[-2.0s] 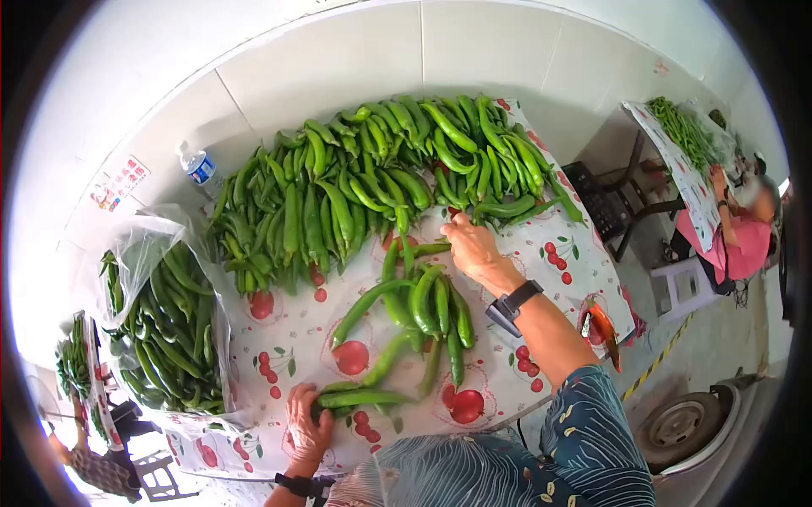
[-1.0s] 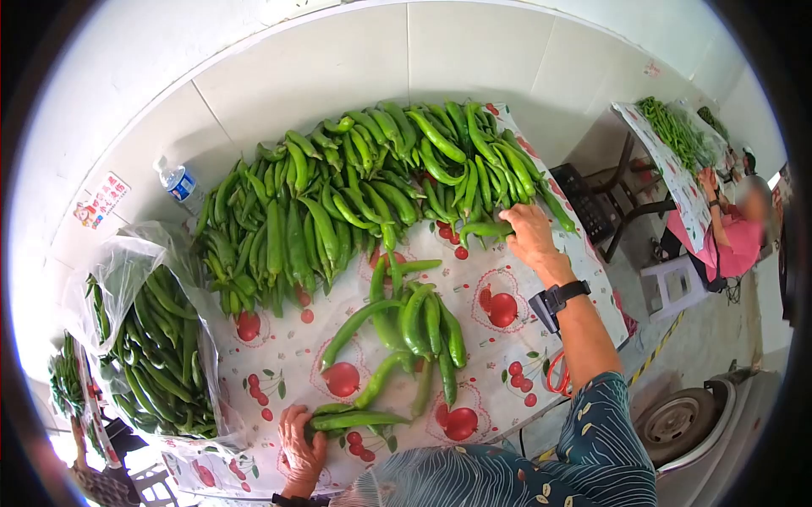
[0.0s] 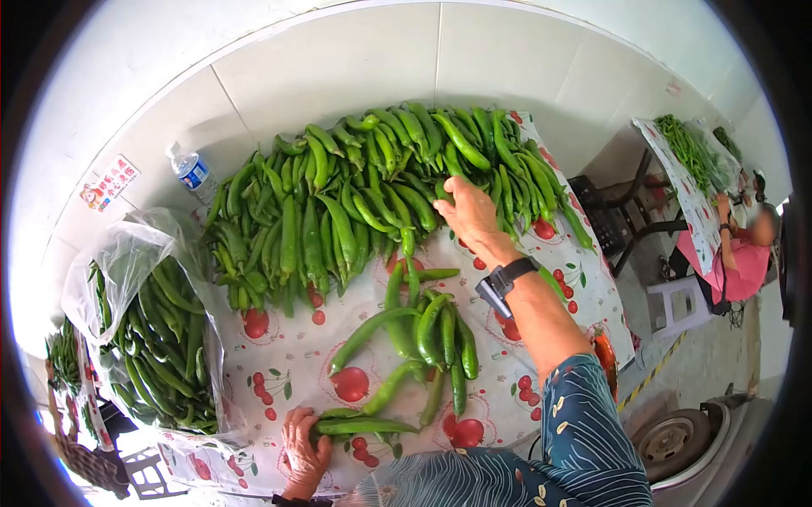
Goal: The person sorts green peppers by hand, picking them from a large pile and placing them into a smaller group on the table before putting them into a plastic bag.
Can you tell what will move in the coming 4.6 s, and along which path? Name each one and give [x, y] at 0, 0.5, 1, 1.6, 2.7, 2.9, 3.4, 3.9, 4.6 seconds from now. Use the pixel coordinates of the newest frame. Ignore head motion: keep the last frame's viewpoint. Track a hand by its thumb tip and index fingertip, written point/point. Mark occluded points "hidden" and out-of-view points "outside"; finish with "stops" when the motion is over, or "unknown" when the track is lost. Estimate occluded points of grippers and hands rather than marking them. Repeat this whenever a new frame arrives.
slim green pepper: [547, 280] [547, 280] [505, 229] [498, 229] stops
bright green pepper: [576, 226] [576, 226] [576, 226] [571, 215] [487, 185] stops
right hand: [436, 204]/[451, 191] [528, 249]/[532, 241] [519, 254]/[527, 250] [576, 221]/[581, 207] [497, 199]/[502, 184] [496, 198]/[503, 182] [459, 305]/[462, 272] [419, 362]/[425, 318] [516, 277]/[525, 245]

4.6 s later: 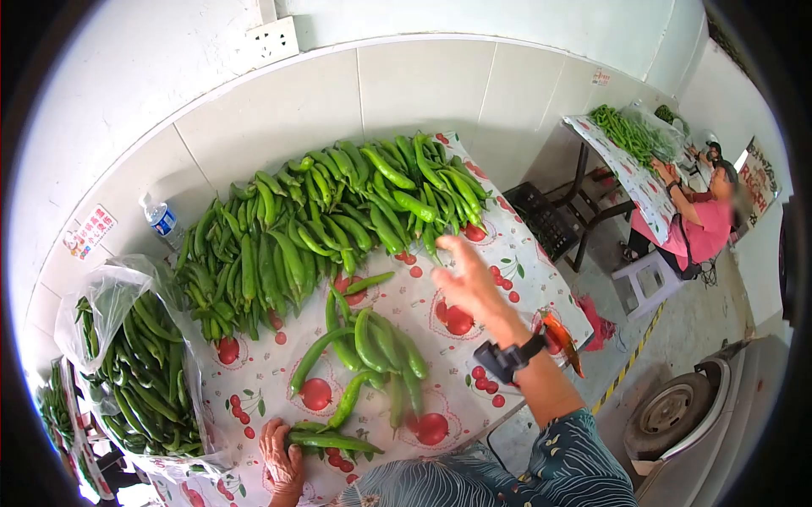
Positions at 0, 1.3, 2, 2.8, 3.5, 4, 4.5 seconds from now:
left hand: [297, 445]/[285, 428] [299, 441]/[287, 425] [299, 446]/[289, 427] [307, 453]/[288, 430] [309, 443]/[292, 420] [314, 442]/[296, 418] [314, 441]/[295, 415]
right hand: [438, 272]/[443, 243] [403, 152]/[408, 147] [437, 275]/[432, 264] [414, 413]/[417, 386] [445, 373]/[452, 338] [476, 194]/[490, 170] [444, 211]/[450, 190]

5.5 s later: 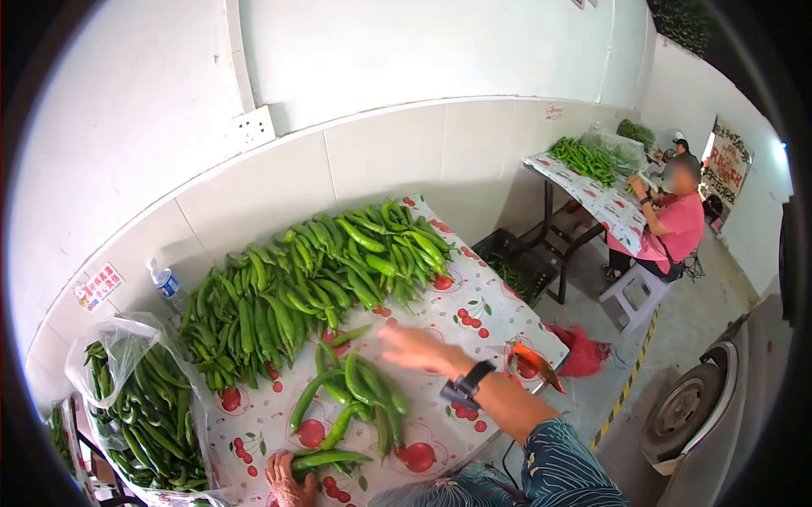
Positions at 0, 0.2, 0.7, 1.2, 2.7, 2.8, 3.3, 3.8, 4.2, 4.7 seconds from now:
straight green pepper: [396, 426] [404, 413] [424, 378] [443, 342] hidden [394, 293] [394, 293] [394, 293] [394, 293] hidden
tapered green pepper: hidden hidden hidden hidden [345, 376] [345, 376] [374, 358] [423, 244] [406, 241] [395, 257]
right hand: [389, 356]/[382, 335] [375, 414]/[362, 385] [389, 400]/[381, 368] [440, 345]/[436, 327] [371, 315]/[370, 306] [369, 356]/[369, 340] [391, 373]/[394, 358] [436, 259]/[444, 245] [416, 248]/[423, 243] [376, 326]/[372, 319]

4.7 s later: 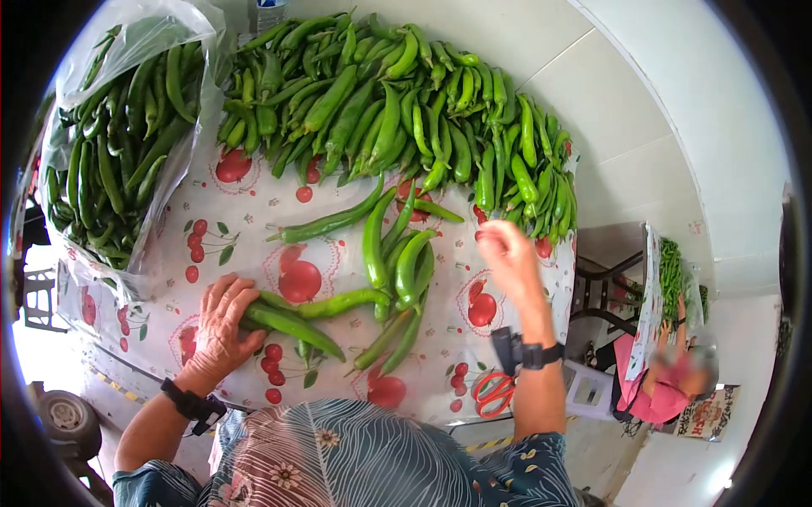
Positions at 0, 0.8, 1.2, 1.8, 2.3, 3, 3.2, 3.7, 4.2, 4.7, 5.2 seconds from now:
curved glossy green pepper: [406, 266] [534, 225] [546, 177] stops
long light green pepper: [372, 243] [372, 243] [372, 243] [372, 243] [374, 239] [487, 171] [480, 160] stops
slender pointed green pepper: [400, 222] [400, 222] [400, 222] [400, 222] [400, 222] [400, 222] [400, 222] [400, 222] [402, 214] [456, 173] [455, 154]
right hand: [485, 240]/[485, 228] [523, 256]/[527, 245] [546, 189]/[555, 187] [509, 208]/[510, 202] [376, 280]/[394, 264] [492, 204]/[494, 196] [487, 181]/[495, 177] [474, 194]/[477, 185] [384, 264]/[386, 235] [462, 216]/[462, 189] [456, 169]/[465, 168]

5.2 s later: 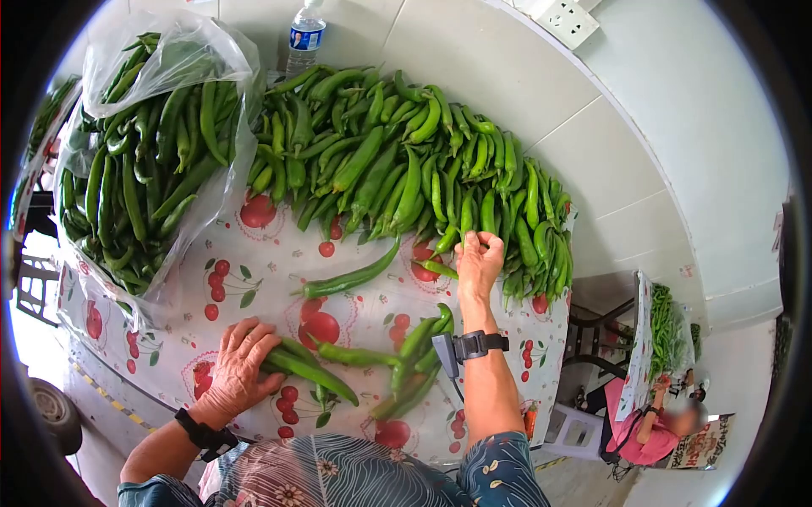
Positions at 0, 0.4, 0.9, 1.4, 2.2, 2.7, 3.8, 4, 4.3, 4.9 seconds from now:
long curved dark green pepper: [354, 278] [354, 278] [361, 286] [522, 268] [514, 241] [514, 241] hidden hidden hidden hidden
hooked green pepper: [443, 326] [443, 326] [443, 326] [443, 326] [443, 326] [424, 363] [519, 223] [506, 212] stops
medium green pepper: [412, 346] [412, 346] [412, 346] [412, 346] [412, 346] [394, 353] [510, 254] stops
slim dark green pepper: [414, 392] [414, 392] [414, 392] [414, 392] [414, 392] [414, 392] [414, 392] [414, 392] [414, 392] [420, 421]
right hand: [467, 235]/[475, 233] [473, 245]/[476, 238] [351, 292]/[356, 281] [514, 275]/[518, 260] [509, 266]/[520, 256] [405, 354]/[425, 330] [518, 245]/[525, 243] [512, 236]/[520, 230] [531, 271]/[534, 264] [404, 446]/[431, 413]

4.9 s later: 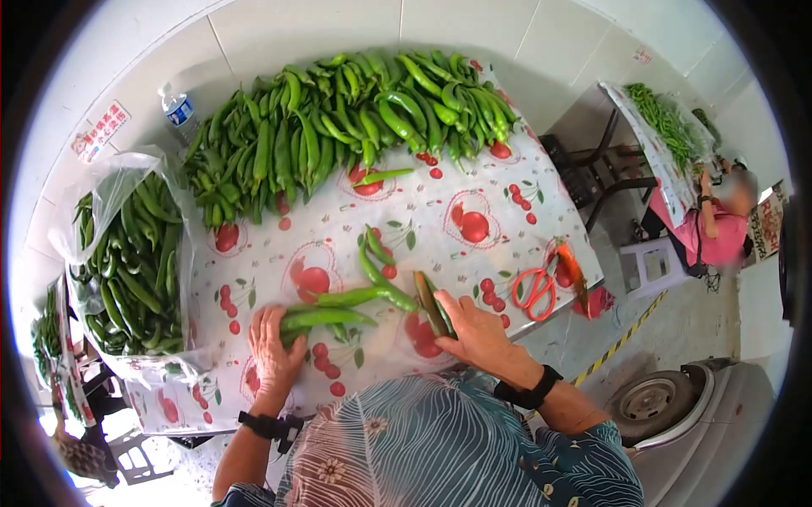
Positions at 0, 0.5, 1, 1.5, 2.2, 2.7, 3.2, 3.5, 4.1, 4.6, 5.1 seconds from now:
brownish green pepper: [429, 305] [412, 262] [412, 262] [395, 262] [381, 133] [354, 118] stops
slim dark green pepper: [444, 312] [429, 263] [436, 237] [409, 259] [397, 122] [384, 120] [374, 119] stops
small green pepper: [377, 247] [377, 247] [377, 247] [377, 247] [377, 247] [377, 247] [377, 247] [383, 199] [377, 165] [381, 162] [386, 159]
right hand: [440, 342]/[441, 294] [441, 293]/[449, 259] [451, 267]/[457, 247] [417, 286]/[414, 246] [393, 152]/[409, 119] [349, 132]/[370, 105] [381, 220]/[386, 208] [395, 206]/[395, 193] [393, 172]/[385, 160] [382, 187]/[382, 166] [374, 281]/[386, 269]

